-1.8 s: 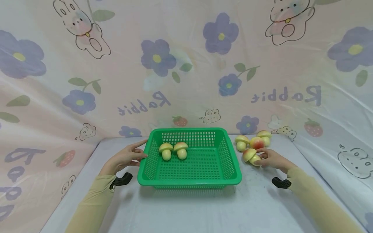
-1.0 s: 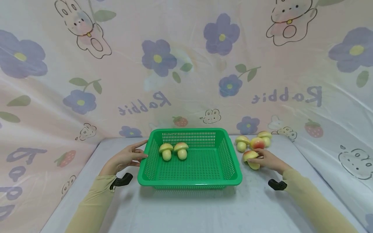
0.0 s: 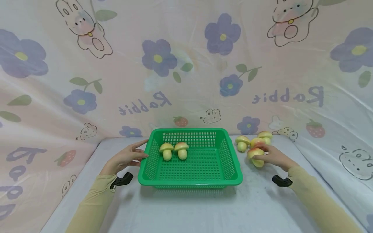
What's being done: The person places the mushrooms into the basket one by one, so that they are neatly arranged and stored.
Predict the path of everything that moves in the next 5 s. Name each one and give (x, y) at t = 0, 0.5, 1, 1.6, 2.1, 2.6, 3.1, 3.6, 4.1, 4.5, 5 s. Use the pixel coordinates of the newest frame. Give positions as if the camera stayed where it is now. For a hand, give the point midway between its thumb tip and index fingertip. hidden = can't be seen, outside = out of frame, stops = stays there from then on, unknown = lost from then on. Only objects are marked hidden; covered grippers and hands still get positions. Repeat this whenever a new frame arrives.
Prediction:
yellow toy mushroom with reddish cap: (256, 156) (256, 145) (251, 137) (236, 128) (218, 130) (209, 135) (202, 140) (199, 142) (198, 148) stops
right hand: (256, 152) (257, 144) (252, 134) (236, 127) (219, 127) (208, 133) (201, 137) (199, 139) (197, 144) stops

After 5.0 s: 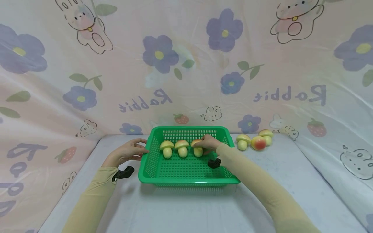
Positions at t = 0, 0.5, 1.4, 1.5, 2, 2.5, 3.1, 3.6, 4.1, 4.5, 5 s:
right hand: (198, 145) (201, 145) (205, 135) (207, 132) (214, 124) (236, 119) (262, 125) (273, 131) (277, 135) (277, 135) (274, 131)

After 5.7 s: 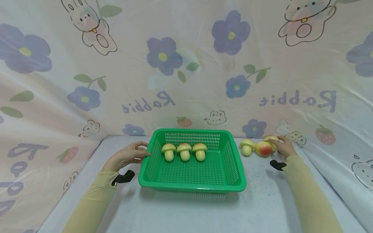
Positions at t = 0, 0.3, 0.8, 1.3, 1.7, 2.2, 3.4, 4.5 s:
yellow toy mushroom with reddish cap: (271, 142) (271, 142) (272, 145) (276, 148) (278, 151) (281, 152) (266, 146) (241, 142)
right hand: (277, 138) (277, 138) (281, 140) (284, 144) (288, 148) (289, 149) (271, 142) (244, 138)

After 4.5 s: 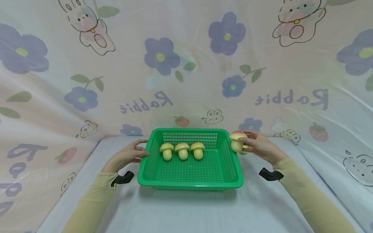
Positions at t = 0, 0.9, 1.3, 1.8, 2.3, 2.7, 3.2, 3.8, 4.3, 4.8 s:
yellow toy mushroom with reddish cap: (238, 140) (215, 142) (205, 145) (194, 146) (187, 150) (182, 153) (176, 159) (173, 162) (170, 166) (169, 168)
right hand: (241, 136) (215, 139) (204, 142) (194, 143) (185, 147) (180, 150) (175, 155) (173, 159) (170, 163) (169, 164)

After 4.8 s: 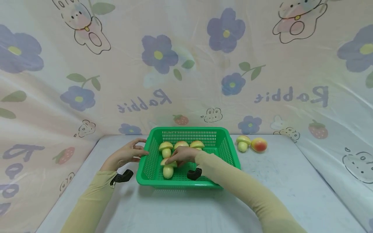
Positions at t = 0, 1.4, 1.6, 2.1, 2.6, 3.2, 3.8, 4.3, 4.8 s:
right hand: (169, 163) (165, 163) (166, 160) (171, 151) (181, 142) (205, 130) (233, 127) (255, 130) (270, 132)

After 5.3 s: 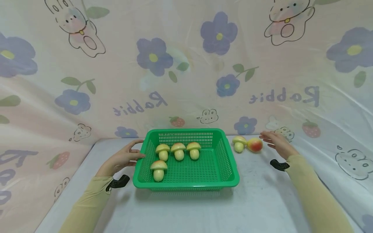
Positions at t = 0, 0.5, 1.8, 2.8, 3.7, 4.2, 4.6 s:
yellow toy mushroom with reddish cap: (255, 145) (255, 145) (256, 150) (255, 153) (255, 156) (254, 156) (255, 153)
right hand: (265, 133) (261, 134) (262, 147) (259, 151) (258, 154) (256, 155) (256, 151)

